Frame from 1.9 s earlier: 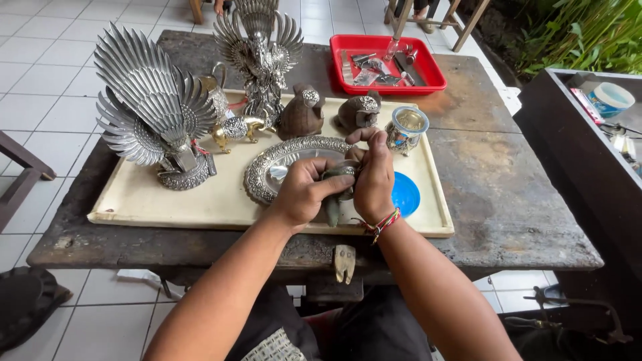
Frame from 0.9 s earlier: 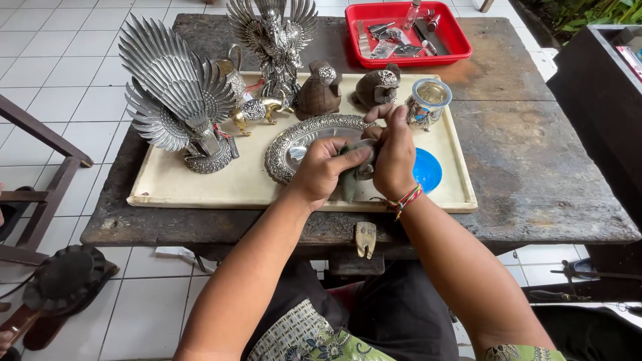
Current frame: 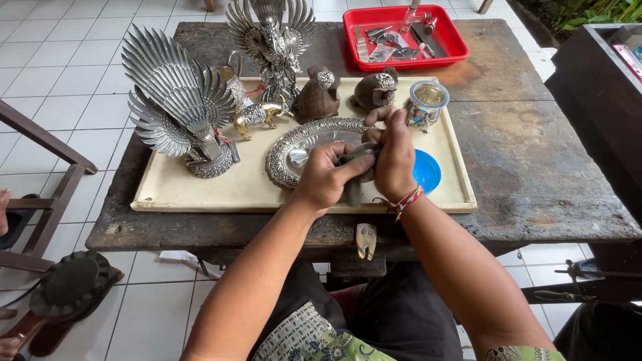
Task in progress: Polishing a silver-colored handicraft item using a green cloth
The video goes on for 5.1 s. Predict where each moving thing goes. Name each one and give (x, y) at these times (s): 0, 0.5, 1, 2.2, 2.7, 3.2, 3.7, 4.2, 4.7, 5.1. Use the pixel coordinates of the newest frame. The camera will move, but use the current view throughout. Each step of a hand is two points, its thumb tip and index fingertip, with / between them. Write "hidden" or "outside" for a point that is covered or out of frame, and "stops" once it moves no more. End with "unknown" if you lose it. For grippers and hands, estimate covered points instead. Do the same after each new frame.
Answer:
small round silver lid: (367, 159) (367, 157) (365, 153) (359, 140) hidden hidden hidden hidden (346, 132) (346, 132)
green polishing cloth: (354, 176) (355, 157) (355, 160) (354, 177) (347, 150) (354, 152) (357, 151) (354, 151) (324, 126) (334, 132)
left hand: (377, 159)/(365, 171) (371, 157)/(358, 165) (377, 142)/(370, 157) (349, 98)/(353, 117) (322, 92)/(334, 100) (361, 142)/(353, 167) (360, 135)/(354, 159) (361, 144)/(355, 160) (322, 118)/(326, 130) (338, 128)/(330, 137)
right hand: (404, 111)/(369, 117) (405, 111)/(367, 117) (403, 110)/(368, 117) (384, 111)/(354, 120) (350, 138)/(353, 137) (376, 118)/(350, 126) (389, 110)/(358, 124) (396, 107)/(363, 121) (348, 130)/(345, 139) (349, 132)/(343, 140)

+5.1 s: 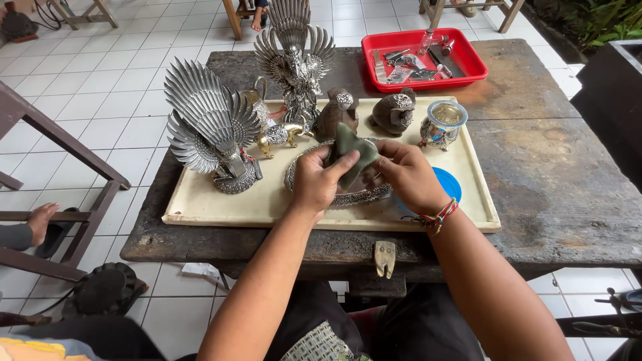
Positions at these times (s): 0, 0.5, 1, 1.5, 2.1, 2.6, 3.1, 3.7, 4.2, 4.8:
small round silver lid: (365, 153) (364, 154) hidden hidden hidden (359, 165) (356, 163) (360, 164) (360, 165) (351, 184)
green polishing cloth: (352, 153) (349, 156) (348, 153) (347, 153) (345, 153) (343, 149) (337, 151) (337, 155) (336, 155) (344, 154)
right hand: (367, 153)/(361, 161) (360, 163)/(358, 148) (352, 171)/(349, 149) (355, 170)/(355, 148) (356, 170)/(355, 148) (356, 169)/(354, 147) (357, 171)/(357, 150) (367, 168)/(364, 146) (365, 171)/(363, 147) (353, 186)/(344, 164)

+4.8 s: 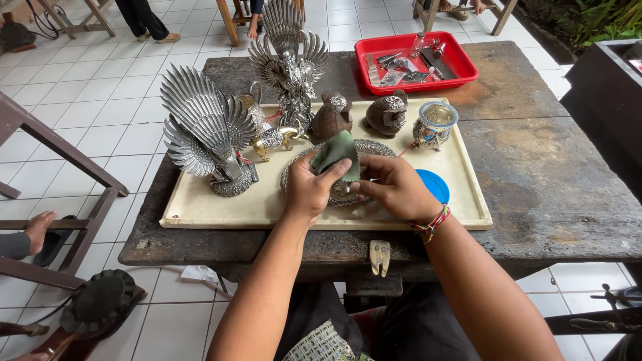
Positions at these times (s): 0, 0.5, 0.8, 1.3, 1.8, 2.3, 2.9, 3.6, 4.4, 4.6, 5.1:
small round silver lid: (344, 186) (366, 162) (363, 162) (358, 164) (355, 162) (349, 165) (353, 164) (347, 170) (346, 175) (349, 169) (353, 168)
green polishing cloth: (337, 156) (338, 159) (340, 157) (347, 160) (341, 169) (336, 165) (341, 161) (335, 167) (336, 166) (340, 168) (342, 179)
left hand: (352, 158)/(343, 155) (357, 171)/(344, 153) (341, 158)/(310, 138) (339, 155)/(342, 156) (353, 174)/(352, 170) (347, 162)/(345, 169) (350, 168)/(347, 173) (352, 166)/(341, 178) (350, 170)/(340, 179) (354, 169)/(348, 177) (339, 164)/(344, 180)
right hand: (346, 188)/(338, 166) (363, 169)/(359, 146) (364, 171)/(359, 147) (362, 174)/(358, 154) (366, 168)/(359, 149) (347, 175)/(347, 148) (341, 177)/(347, 152) (333, 189)/(342, 159) (333, 199)/(338, 151) (342, 188)/(350, 141) (340, 189)/(350, 140)

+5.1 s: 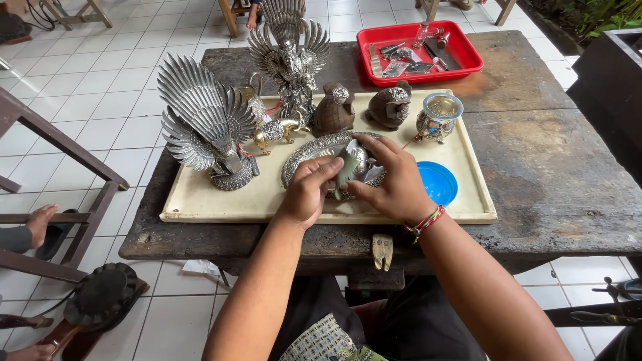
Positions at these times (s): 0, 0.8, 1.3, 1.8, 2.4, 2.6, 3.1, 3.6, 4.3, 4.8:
small round silver lid: (355, 161) (346, 172) (350, 170) (345, 169) (341, 170) (340, 169) (340, 171) (338, 173) stops
green polishing cloth: (344, 172) (333, 176) (335, 161) (328, 159) (328, 157) (326, 155) (329, 163) (327, 164) stops
left hand: (342, 158)/(346, 174) (337, 156)/(341, 170) (345, 158)/(348, 170) (336, 157)/(337, 165) (339, 151)/(341, 165) (335, 152)/(336, 162) (339, 152)/(343, 164) (336, 151)/(340, 160) (329, 152)/(333, 159) (334, 154)/(338, 161)
right hand: (342, 183)/(353, 133) (334, 202)/(343, 145) (341, 193)/(344, 141) (332, 192)/(341, 137) (339, 188)/(332, 146) (338, 187)/(335, 139) (341, 187)/(333, 146) (337, 188)/(332, 150) stops

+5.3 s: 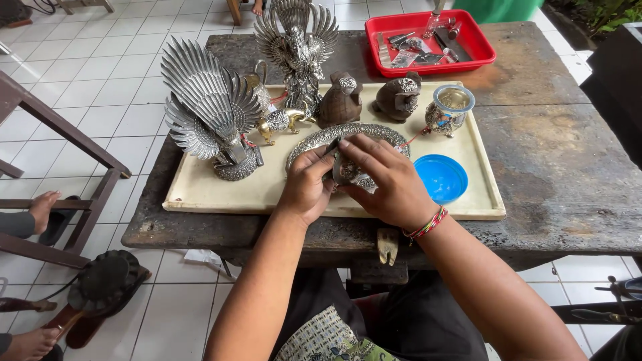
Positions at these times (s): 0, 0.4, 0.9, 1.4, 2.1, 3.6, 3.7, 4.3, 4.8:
small round silver lid: (345, 166) (353, 158) (348, 167) (354, 159) (346, 166) (360, 158) (357, 161) (366, 157) (378, 147)
green polishing cloth: (331, 153) (333, 152) (335, 153) (339, 151) (334, 154) (342, 157) (339, 154) (354, 151) (366, 145)
left hand: (342, 143)/(346, 152) (341, 141)/(345, 150) (348, 146)/(351, 157) (350, 149)/(352, 160) (344, 148)/(349, 153) (360, 154)/(350, 161) (356, 149)/(348, 164) (347, 149)/(355, 147) (361, 156)/(351, 136)
right hand: (341, 183)/(339, 142) (340, 180)/(361, 130) (347, 183)/(341, 139) (344, 181)/(353, 128) (347, 181)/(335, 141) (347, 180)/(363, 134) (343, 186)/(358, 135) (350, 178)/(358, 154) (359, 165)/(368, 137)

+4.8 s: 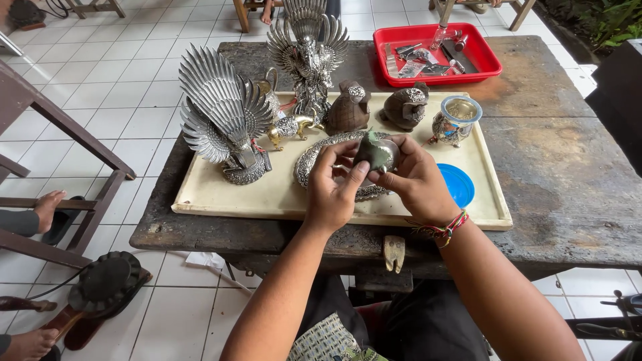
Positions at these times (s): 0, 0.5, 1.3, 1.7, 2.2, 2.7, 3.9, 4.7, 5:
small round silver lid: (384, 155) (389, 156) (385, 166) (367, 162) (369, 163) (343, 165) (335, 171) (337, 171) (339, 176)
green polishing cloth: (372, 152) (376, 155) hidden hidden hidden (371, 168) (347, 166) (348, 171) (348, 176)
left hand: (367, 164)/(358, 144) (372, 167)/(351, 145) (391, 185)/(373, 141) (381, 174)/(358, 139) (382, 177)/(357, 136) (346, 168)/(344, 135) (329, 146)/(349, 144) (325, 146)/(349, 146) (325, 151)/(347, 150)
right hand: (365, 173)/(374, 145) (365, 175)/(371, 143) (372, 183)/(379, 140) (382, 165)/(380, 127) (376, 165)/(383, 125) (387, 164)/(386, 131) (349, 205)/(335, 184) (329, 220)/(327, 169) (336, 220)/(329, 180)

